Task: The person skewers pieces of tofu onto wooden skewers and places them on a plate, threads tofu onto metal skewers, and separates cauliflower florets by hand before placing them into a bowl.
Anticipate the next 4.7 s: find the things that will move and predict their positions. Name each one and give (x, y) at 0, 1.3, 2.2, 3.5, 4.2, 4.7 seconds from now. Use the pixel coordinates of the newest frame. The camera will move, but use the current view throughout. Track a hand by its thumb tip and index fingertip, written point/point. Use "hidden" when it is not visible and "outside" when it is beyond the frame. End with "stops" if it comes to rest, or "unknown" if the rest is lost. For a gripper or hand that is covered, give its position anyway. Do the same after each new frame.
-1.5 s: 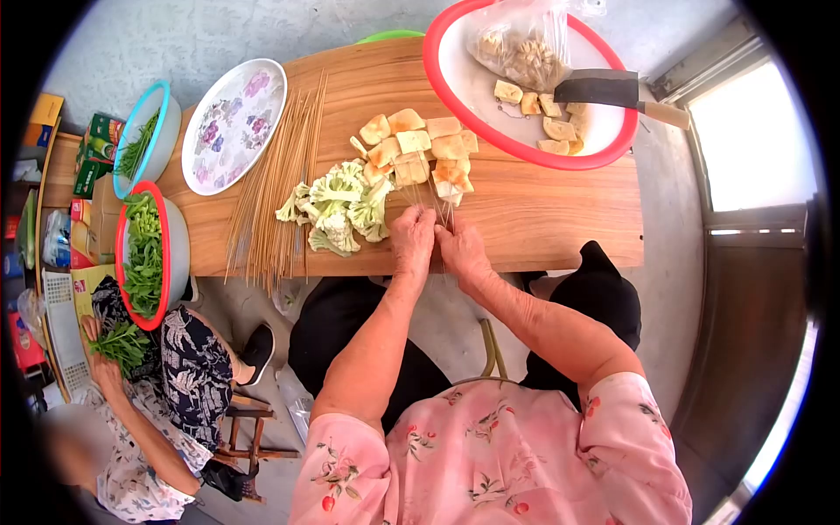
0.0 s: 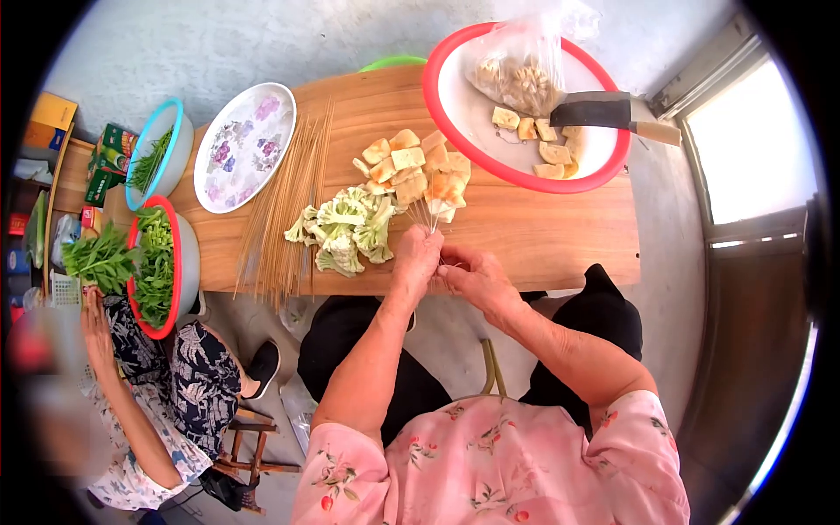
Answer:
bunch of tofu skewers: (417, 176) (255, 120) (269, 128) (270, 130) stops
left hand: (440, 234)/(442, 242) (259, 167)/(259, 171) (257, 180)/(256, 169) (253, 165)/(252, 171) (254, 169)/(253, 173) (249, 177)/(247, 183)
right hand: (438, 272)/(434, 260) (433, 285)/(428, 275) (431, 287)/(427, 282) stops

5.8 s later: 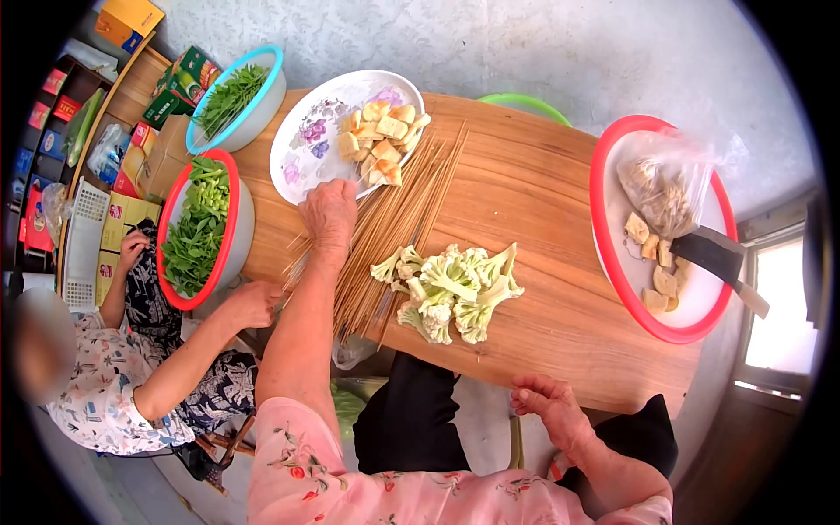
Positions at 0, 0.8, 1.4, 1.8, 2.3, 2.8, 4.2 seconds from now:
thin metal skewer: hidden hidden hidden hidden hidden (375, 343) (727, 424)
left hand: (354, 186)/(344, 193) (371, 208)/(370, 208) (379, 327)/(375, 322) (365, 355)/(366, 353) (366, 330)/(365, 333) (369, 350)/(367, 355) (578, 493)/(581, 473)

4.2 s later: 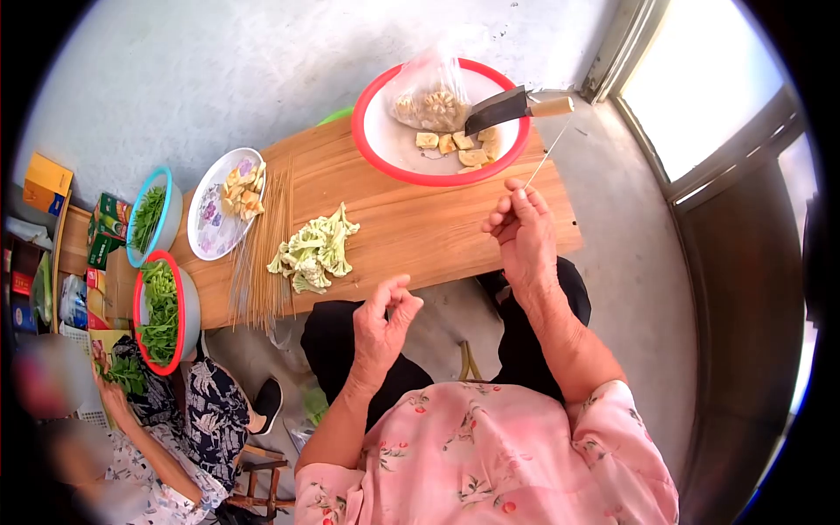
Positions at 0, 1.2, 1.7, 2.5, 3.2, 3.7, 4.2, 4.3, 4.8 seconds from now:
thin metal skewer: (533, 176) (529, 196) (535, 183) (402, 158) (397, 173) (392, 201) (395, 206) (397, 207) (405, 206)
browned tofu piece: (446, 143) (448, 146) (403, 122) (386, 169) (364, 166) (346, 168) (344, 168) (348, 168) (368, 169)
pale tofu piece: (427, 139) hidden (397, 151) (369, 213) (360, 198) (340, 197) (338, 196) (341, 195) (358, 196)
left hand: (418, 302)/(406, 284) (449, 152)/(442, 138) (413, 120)/(412, 126) (367, 171)/(373, 178) (351, 166)/(357, 163) (329, 169)/(337, 168) (331, 166)/(334, 167) (335, 166)/(338, 167) (356, 167)/(359, 169)
right hand: (520, 189)/(507, 184) (524, 218)/(513, 216) (527, 193)/(515, 194) (396, 169)/(393, 176) (401, 179)/(394, 184) (400, 206)/(392, 201) (402, 212)/(393, 208) (403, 214)/(396, 211) (402, 209)/(395, 197)

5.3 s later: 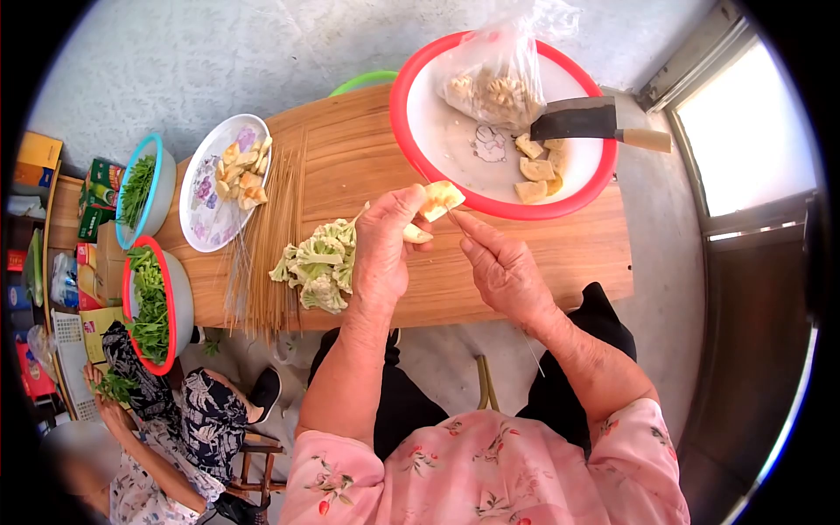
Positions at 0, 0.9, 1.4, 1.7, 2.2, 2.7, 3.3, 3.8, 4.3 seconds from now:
thin metal skewer: (475, 260) (461, 256) (462, 256) (463, 256) (462, 265) (476, 260) (505, 221) (215, 189) (236, 217)
browned tofu piece: (440, 199) (421, 223) (424, 225) (424, 217) (426, 219) (446, 205) (510, 147) (205, 128) (240, 161)
pale tofu piece: (416, 234) (381, 184) (398, 188) (408, 188) (412, 188) (431, 176) (521, 120) (205, 110) (247, 148)
left hand: (413, 190)/(421, 199) (366, 173)/(379, 171) (385, 178)/(386, 176) (401, 181)/(402, 179) (402, 181)/(403, 181) (399, 178)/(410, 179) (485, 280)/(491, 283) (227, 199)/(233, 198) (238, 234)/(243, 238)
right hand: (464, 249)/(455, 221) (461, 261)/(443, 233) (460, 263)/(444, 237) (458, 262)/(446, 234) (453, 257)/(443, 236) (455, 241)/(446, 233) (500, 182)/(493, 171) (477, 205)/(468, 195) (464, 215)/(455, 208)

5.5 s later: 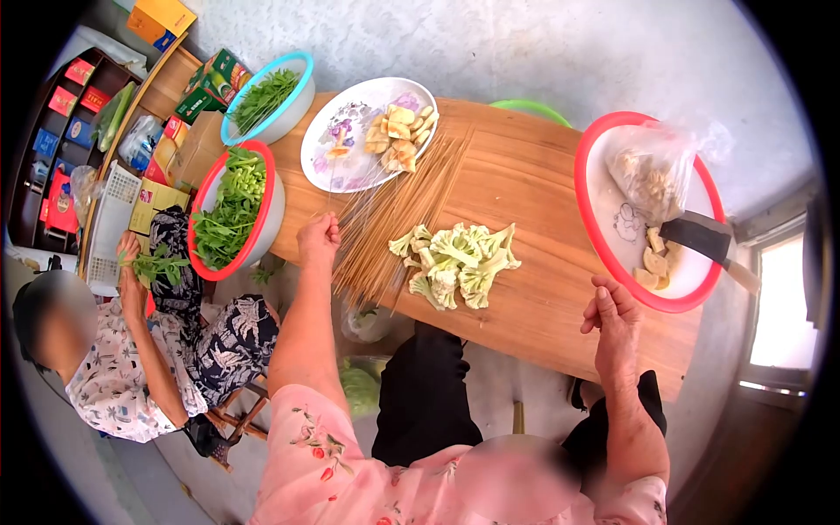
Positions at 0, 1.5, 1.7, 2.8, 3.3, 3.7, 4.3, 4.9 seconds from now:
thin metal skewer: hidden hidden hidden hidden hidden hidden (384, 290) (357, 322)
left hand: (328, 213)/(332, 212) (375, 205)/(378, 206) (362, 256)/(360, 254) (387, 308)/(385, 305) (386, 295)/(378, 303) (391, 296)/(381, 307) (381, 316)/(383, 318) (315, 368)/(319, 370)

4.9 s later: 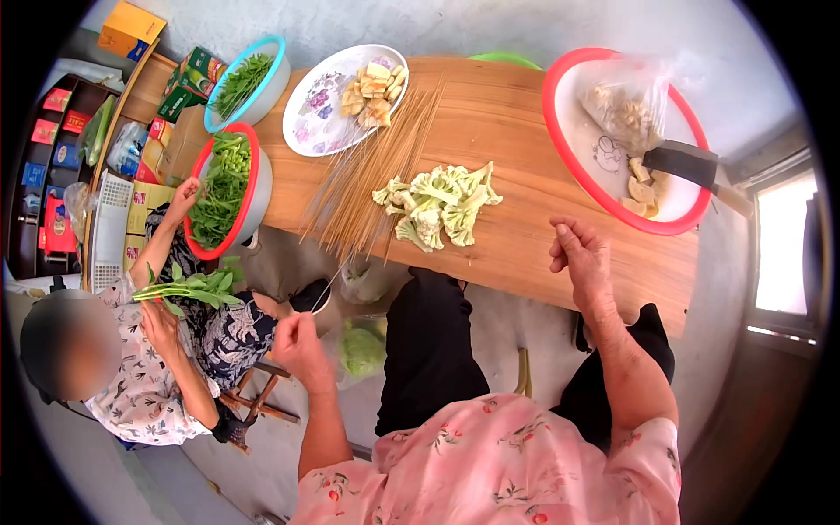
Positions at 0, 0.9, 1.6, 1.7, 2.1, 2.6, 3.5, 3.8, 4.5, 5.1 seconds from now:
thin metal skewer: (344, 266) (678, 266) (705, 269) (706, 270) (706, 268) (697, 250) (683, 224) (648, 222) (628, 208) (602, 219)
large tofu piece: (634, 206) (634, 206) hidden hidden hidden hidden (628, 213) (613, 208) (589, 170) (541, 140)
tofu piece: (640, 190) (640, 190) (640, 190) (640, 190) hidden hidden (629, 185) (581, 209) (569, 212) (518, 178)
left hand: (309, 316)/(312, 318) (627, 191)/(628, 177) (654, 201)/(652, 173) (653, 209)/(649, 180) (633, 212)/(631, 191) (634, 207)/(626, 206) (664, 208)/(655, 188) (619, 176)/(611, 177) (594, 170)/(589, 164) (539, 147)/(540, 156)
right hand: (560, 226)/(551, 223) (690, 247)/(679, 238) (694, 263)/(686, 256) (697, 263)/(686, 256) (697, 261)/(687, 254) (689, 248)/(676, 244) (677, 210)/(664, 203) (645, 196)/(632, 209) (632, 177)/(616, 180) (601, 223)/(591, 204)

